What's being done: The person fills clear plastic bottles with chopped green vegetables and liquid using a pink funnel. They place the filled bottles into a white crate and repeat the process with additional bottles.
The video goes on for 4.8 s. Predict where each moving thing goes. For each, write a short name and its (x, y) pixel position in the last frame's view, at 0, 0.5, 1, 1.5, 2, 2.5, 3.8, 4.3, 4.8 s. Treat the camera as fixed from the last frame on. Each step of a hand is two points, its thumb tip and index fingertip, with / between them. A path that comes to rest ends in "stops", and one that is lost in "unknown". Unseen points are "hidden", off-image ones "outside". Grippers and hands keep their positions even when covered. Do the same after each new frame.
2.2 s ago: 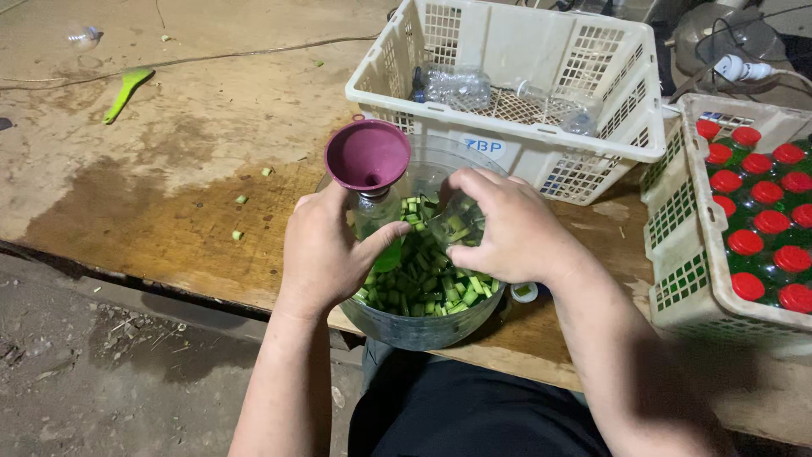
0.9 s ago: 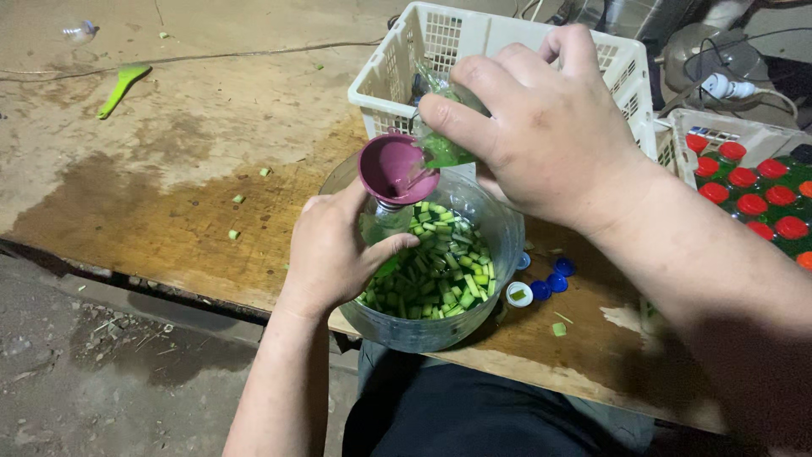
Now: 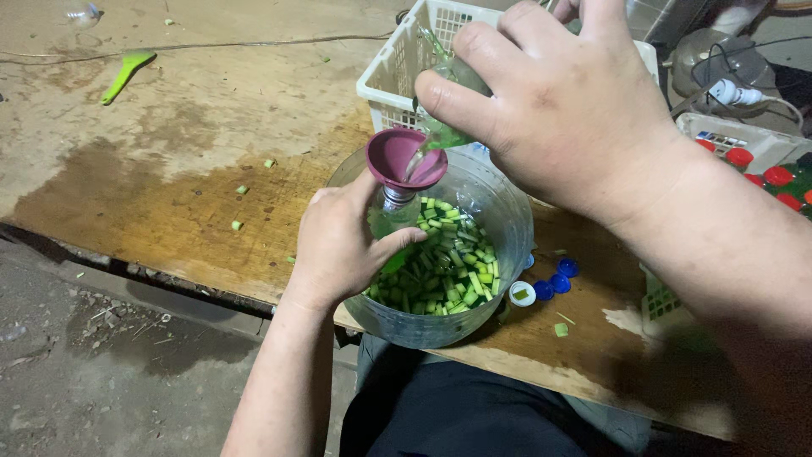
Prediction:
pink funnel: (406, 160) (406, 162) (406, 163) (404, 163) (402, 166) (358, 142) (383, 141) (378, 152) (401, 167)
clear plastic bottle with green liquid: (393, 228) (393, 228) (394, 228) (393, 228) (393, 227) (383, 218) (375, 207) (381, 213) (395, 223)
clear plastic scoop cup: (450, 105) (453, 104) (453, 101) (452, 99) (451, 101) (463, 153) (422, 225) (451, 111) (489, 71)
left hand: (424, 236)/(401, 166) (424, 236)/(401, 167) (423, 237)/(400, 167) (423, 237)/(399, 171) (423, 237)/(398, 172) (411, 208)/(373, 157) (409, 208)/(374, 156) (412, 217)/(383, 168) (424, 232)/(399, 177)
right hand: (488, 94)/(464, 93) (491, 96)/(467, 93) (487, 96)/(463, 88) (490, 96)/(466, 92) (483, 110)/(444, 83) (477, 191)/(465, 89) (418, 237)/(392, 217) (466, 190)/(469, 98) (470, 159)/(463, 52)

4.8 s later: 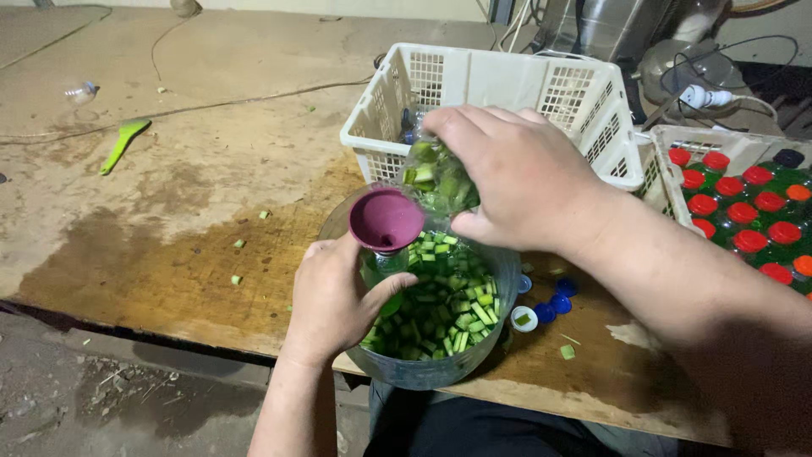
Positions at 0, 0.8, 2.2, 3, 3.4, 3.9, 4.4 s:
pink funnel: (387, 221) (389, 223) (387, 215) (369, 203) (376, 207) (376, 211) (353, 200)
clear plastic bottle with green liquid: (387, 274) (387, 276) (389, 276) (379, 268) (379, 268) (379, 271) (362, 255)
clear plastic scoop cup: (440, 178) (423, 179) (413, 189) (432, 261) (412, 321) (412, 321) (403, 324)
left hand: (415, 280)/(386, 231) (415, 283)/(389, 233) (414, 277)/(389, 224) (404, 264)/(373, 216) (407, 269)/(376, 214) (407, 274)/(376, 226) (391, 254)/(357, 210)
right hand: (450, 210)/(429, 120) (451, 213)/(413, 115) (442, 203)/(405, 115) (450, 300)/(435, 207) (425, 303)/(421, 203) (402, 245)/(404, 180) (430, 345)/(452, 310)

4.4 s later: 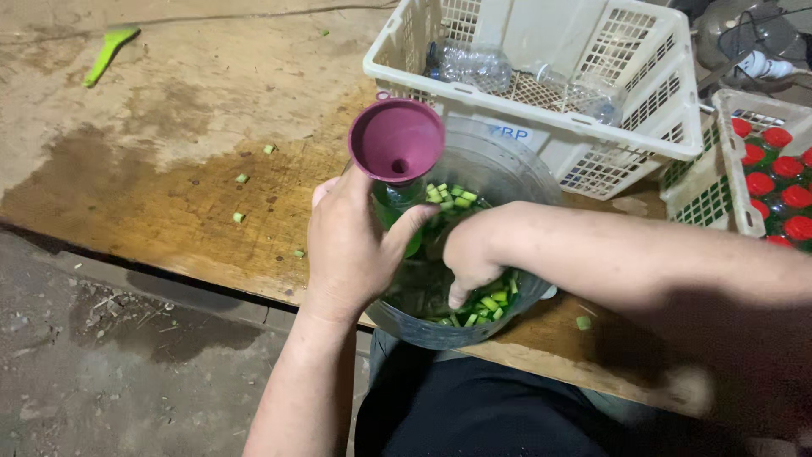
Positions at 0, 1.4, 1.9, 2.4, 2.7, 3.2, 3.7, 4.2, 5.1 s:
pink funnel: (396, 142) (391, 137) (412, 150) (426, 160) (423, 160) (416, 159) (405, 151) (417, 153) (494, 249)
clear plastic bottle with green liquid: (400, 209) (397, 211) (405, 215) (410, 219) (409, 219) (408, 218) (403, 213) (407, 216) (423, 225)
clear plastic scoop cup: (428, 287) (485, 231) (535, 146) (509, 119) (503, 116) (531, 130) (481, 265) (468, 286) (468, 286)
left hand: (433, 211)/(400, 156) (430, 208)/(395, 160) (437, 218)/(407, 169) (443, 227)/(421, 175) (443, 228)/(421, 175) (441, 227)/(416, 175) (433, 220)/(405, 173) (441, 223)/(415, 171) (446, 234)/(406, 127)
right hand: (454, 311)/(477, 276) (517, 259)/(488, 206) (552, 177)/(503, 102) (538, 152)/(496, 82) (538, 148)/(488, 72) (554, 167)/(496, 85) (500, 291)/(454, 245) (468, 215)/(462, 123) (489, 230)/(440, 188)

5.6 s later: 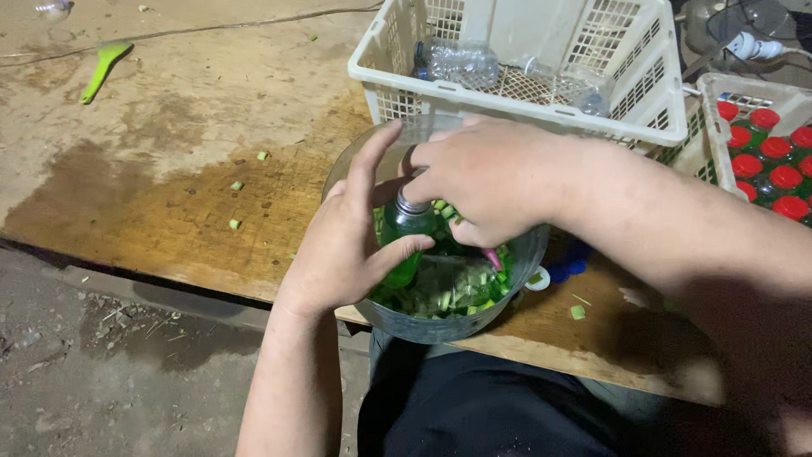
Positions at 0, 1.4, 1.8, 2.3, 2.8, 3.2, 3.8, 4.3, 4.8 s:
left hand: (427, 243)/(391, 124) (430, 248)/(394, 129) (430, 250)/(395, 133) (428, 244)/(391, 126) (417, 246)/(392, 130) (417, 247)/(400, 137) (427, 247)/(398, 146) stops
right hand: (461, 232)/(413, 209) (429, 223)/(423, 195) (427, 216)/(429, 202) (437, 228)/(425, 197) (421, 253)/(400, 211) (398, 251)/(409, 223) (412, 223)/(418, 217) (424, 251)/(403, 212) (432, 242)/(406, 200)

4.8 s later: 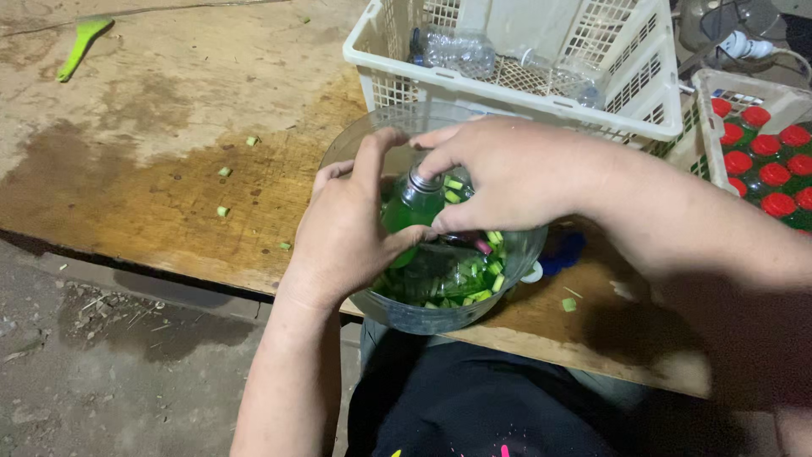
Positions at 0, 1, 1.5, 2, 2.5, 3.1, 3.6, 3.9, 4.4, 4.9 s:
clear plastic bottle with green liquid: (412, 213) (405, 204) (401, 201) (411, 214) (413, 211) (410, 210) (413, 207) (407, 205) (408, 203) (408, 193)
left hand: (423, 234)/(399, 136) (427, 227)/(392, 139) (411, 215)/(399, 152) (411, 251)/(410, 194) (416, 240)/(407, 186) (415, 230)/(408, 166) (414, 235)/(411, 168) (416, 226)/(405, 173) (424, 223)/(398, 171) (428, 209)/(388, 157)
right hand: (433, 232)/(408, 190) (419, 196)/(436, 192) (409, 213)/(418, 182) (423, 235)/(429, 210) (427, 239)/(430, 213) (426, 219)/(417, 185) (425, 225)/(428, 210) (421, 214)/(425, 177) (434, 151)/(437, 148) (440, 139)/(446, 140)

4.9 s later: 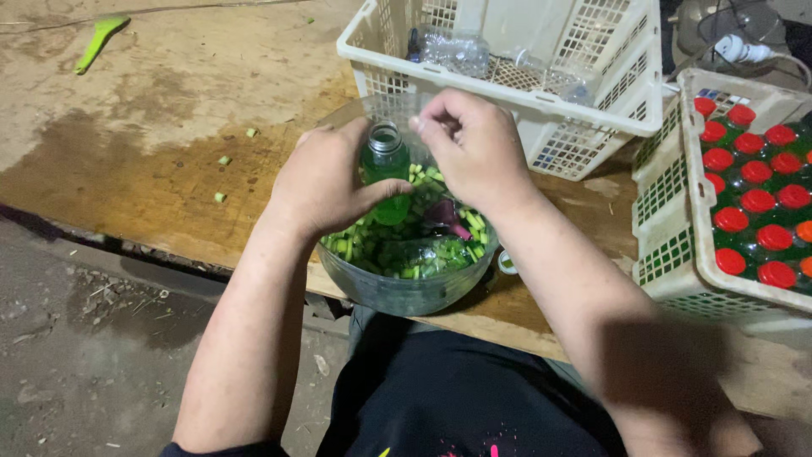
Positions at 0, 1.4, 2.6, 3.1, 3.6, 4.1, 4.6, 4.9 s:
pink funnel: (445, 216) (421, 204) (374, 90) (370, 77) (381, 116) (374, 112) (373, 109) (367, 107)
clear plastic bottle with green liquid: (387, 174) (373, 165) (376, 180) (376, 181) (377, 174) (371, 169) stops
clear plastic scoop cup: (431, 255) (431, 255) (431, 255) (431, 255) (431, 255) (416, 257) (424, 277) (421, 273)
left hand: (405, 189)/(370, 139) (385, 193)/(357, 142) (386, 202)/(361, 154) (387, 202)/(365, 149) (390, 193)/(365, 146) (387, 189)/(363, 131) (388, 182)/(360, 127) (386, 181)/(364, 120)
right hand: (418, 122)/(425, 124) (418, 181)/(412, 187) (403, 118)/(404, 96) (394, 114)/(400, 93) (432, 129)/(430, 121) (418, 281)/(442, 248) (444, 280)/(454, 259) (437, 277)/(400, 260)

